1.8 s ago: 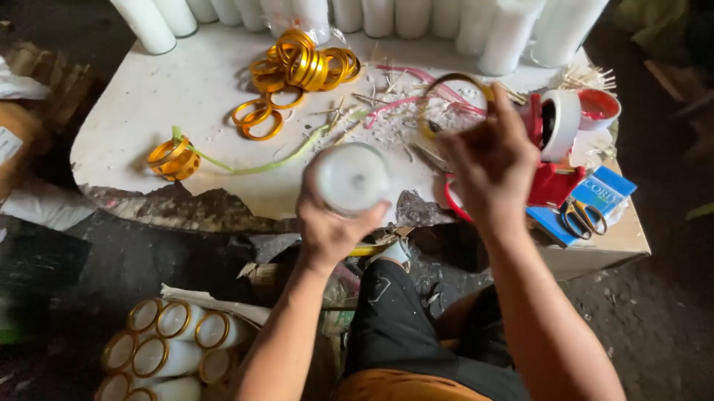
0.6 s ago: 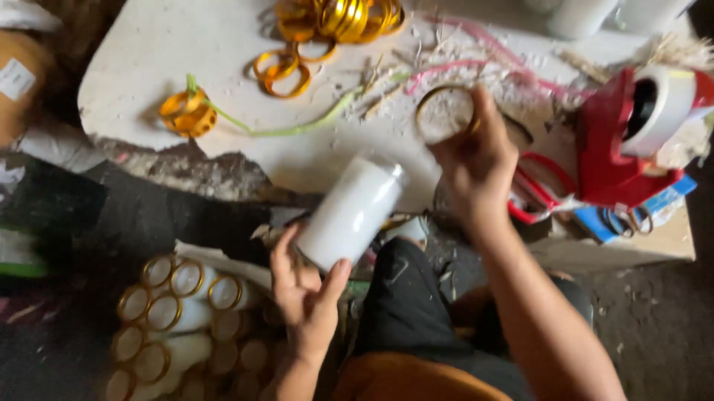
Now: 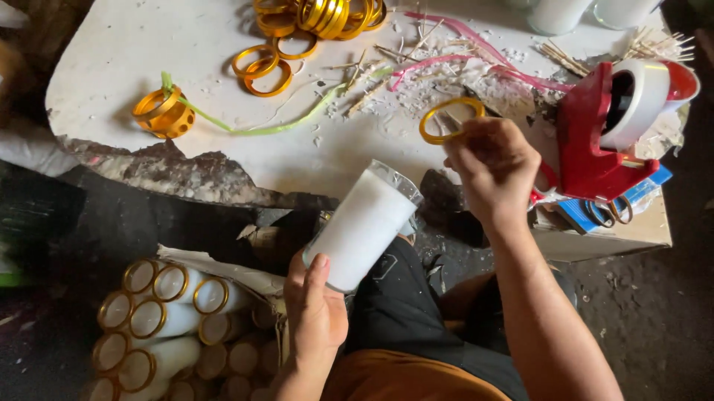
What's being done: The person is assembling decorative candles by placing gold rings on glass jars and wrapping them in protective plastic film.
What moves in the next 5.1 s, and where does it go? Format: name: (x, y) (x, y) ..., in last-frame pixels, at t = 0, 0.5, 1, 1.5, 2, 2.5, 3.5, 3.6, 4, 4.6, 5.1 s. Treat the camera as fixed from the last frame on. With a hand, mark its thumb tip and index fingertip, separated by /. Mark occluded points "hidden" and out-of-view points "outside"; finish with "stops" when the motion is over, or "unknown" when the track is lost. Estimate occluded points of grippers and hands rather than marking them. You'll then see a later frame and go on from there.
white candle in glass jar: (363, 226) (388, 234) (393, 238) (374, 241) (363, 233) (364, 241) (369, 179) (393, 154) (420, 138) (417, 144) (433, 137)
gold ring: (452, 120) (473, 132) (407, 190) (458, 124) (370, 161) (362, 211) (493, 117) (523, 111) (465, 94) (433, 110) (441, 110)
left hand: (320, 257)/(326, 236) (343, 268)/(370, 239) (370, 272)/(382, 234) (328, 249)/(371, 229) (330, 246)/(380, 229) (323, 241)/(359, 216) (404, 225)/(361, 160) (416, 200)/(379, 132) (448, 170)/(387, 78) (445, 159)/(406, 79) (451, 177)/(384, 95)
right hand: (448, 139)/(462, 132) (499, 145)/(519, 103) (415, 229)/(430, 163) (489, 138)/(505, 98) (411, 150)/(387, 142) (378, 248)/(379, 196) (528, 125)/(543, 80) (555, 106)/(559, 73) (480, 67)/(465, 48) (450, 87)/(434, 71) (510, 122)/(512, 102)

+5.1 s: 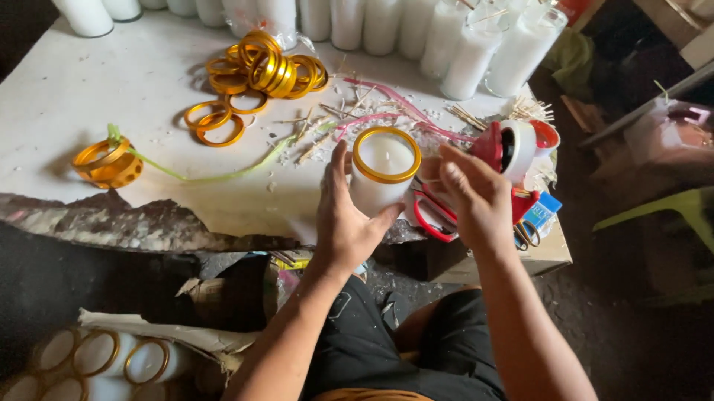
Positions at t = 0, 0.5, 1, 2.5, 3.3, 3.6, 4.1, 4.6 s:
white candle in glass jar: (380, 176) (388, 172) (390, 170) (390, 170) (390, 170) (390, 170) (403, 166) (385, 184)
gold ring: (386, 154) (392, 148) (397, 146) (397, 146) (397, 146) (397, 146) (407, 147) (393, 162)
left hand: (398, 209)/(338, 142) (413, 191)/(365, 117) (406, 196)/(348, 127) (518, 213)/(528, 223) (355, 152)/(356, 139) (371, 169)/(354, 127) (428, 181)/(380, 120) (395, 221)/(399, 129)
right hand: (439, 163)/(439, 148) (410, 176)/(426, 136) (420, 190)/(449, 138) (535, 332)/(546, 309) (481, 213)/(490, 203) (482, 216)/(487, 209) (477, 193)/(490, 201) (420, 174)/(414, 156)

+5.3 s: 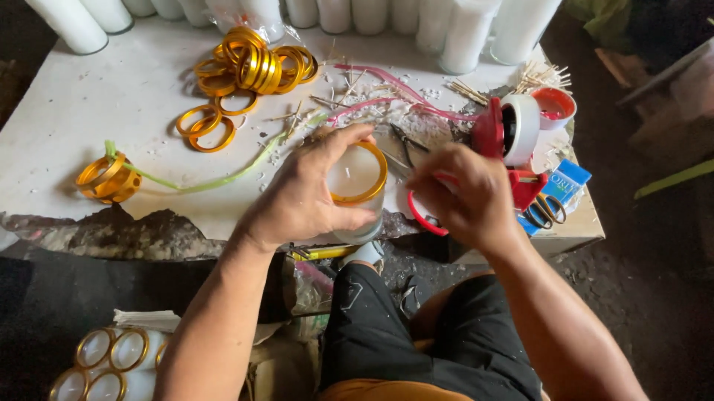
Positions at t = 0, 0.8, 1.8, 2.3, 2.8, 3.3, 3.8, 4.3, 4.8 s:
white candle in glass jar: (357, 189) (349, 174) (355, 176) (355, 176) (355, 176) (355, 176) (355, 176) (364, 165) (343, 172)
gold ring: (355, 172) (347, 157) (353, 153) (353, 153) (353, 153) (353, 153) (353, 153) (364, 146) (339, 152)
left hand: (373, 216)/(370, 129) (386, 215)/(326, 118) (462, 278)/(460, 258) (501, 183)/(540, 200) (520, 203)/(534, 206) (314, 197)/(316, 196) (329, 132)/(309, 131) (401, 187)/(331, 135) (376, 206)/(308, 124)
right hand: (411, 180)/(415, 180) (396, 144)/(389, 128) (544, 167)/(551, 144) (601, 348)/(654, 306) (554, 334)/(568, 304) (460, 223)/(466, 214) (457, 220)/(442, 208) (441, 230)/(434, 230) (359, 181)/(360, 161)

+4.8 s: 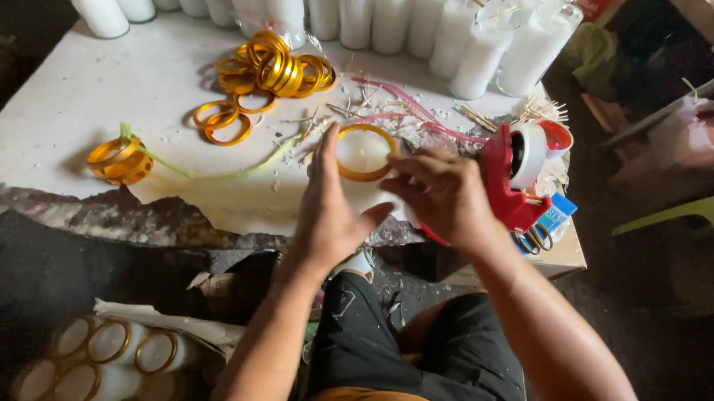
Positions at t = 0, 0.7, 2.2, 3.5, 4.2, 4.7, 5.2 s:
white candle in glass jar: (364, 173) (363, 174) hidden outside outside hidden hidden
gold ring: (364, 153) (364, 152) hidden outside outside hidden hidden
left hand: (390, 209)/(338, 124) (389, 192)/(341, 120) unknown
right hand: (381, 182)/(384, 163) (399, 158)/(413, 152) (399, 322)/(400, 303) (396, 326)/(395, 315) (391, 332)/(384, 318) (382, 327)/(387, 321) (368, 316)/(371, 313)

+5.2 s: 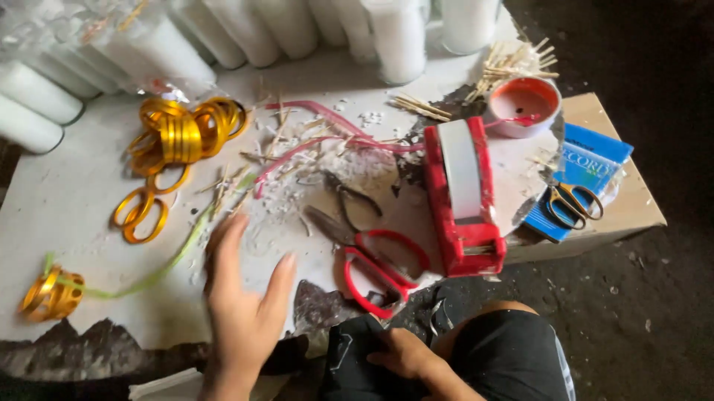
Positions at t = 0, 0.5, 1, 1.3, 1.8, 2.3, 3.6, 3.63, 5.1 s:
white candle in glass jar: (398, 39) (392, 18) (294, 129) (245, 282) (257, 265) (264, 256) (259, 260) stops
red-handled scissors: (370, 262) (370, 262) (370, 262) (370, 262) (364, 268) (348, 322) (338, 232) (341, 229) (349, 274)
left hand: (286, 252)/(244, 217) (409, 26)/outside (297, 143)/(249, 132) (245, 292)/(200, 289) (286, 316)/(197, 244) (287, 313)/(221, 244) (271, 319)/(225, 249) (262, 325)/(220, 248) (264, 314)/(211, 242)
right hand: (370, 360)/(377, 352) (374, 345)/(380, 338) (386, 344)/(383, 339) (367, 372)/(368, 361) (364, 286)/(365, 247) (348, 344)/(329, 298) (341, 251)/(339, 216) (342, 244)/(342, 220) (357, 198)/(368, 189)

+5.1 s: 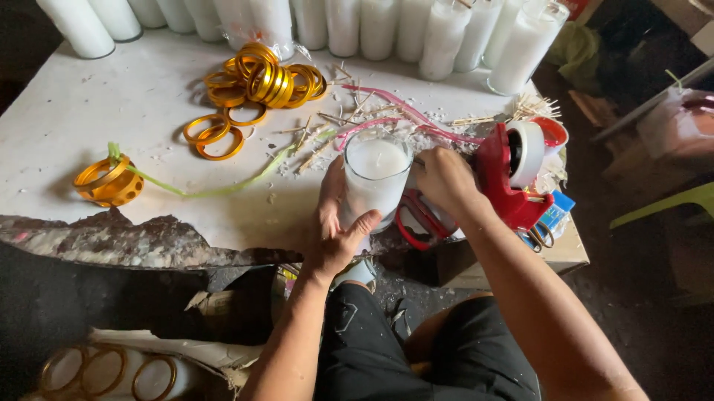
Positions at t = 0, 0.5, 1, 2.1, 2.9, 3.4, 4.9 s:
white candle in glass jar: (375, 178) (369, 181) (327, 182) (559, 327) (561, 329) stops
small black pliers: (417, 163) (600, 226) (600, 339) (591, 360) (569, 364) (583, 362) (586, 361)
left hand: (384, 211)/(341, 153) (380, 220)/(344, 153) (334, 213)/(300, 192) (587, 348)/(546, 316) (589, 349)/(551, 317) (586, 352)/(548, 320) (583, 353)/(546, 320)
right hand: (415, 170)/(419, 168) (573, 228)/(566, 194) (589, 346)/(569, 329) (570, 370)/(568, 360) (552, 375)/(552, 380) (564, 374)/(567, 378) (570, 376)/(574, 383)

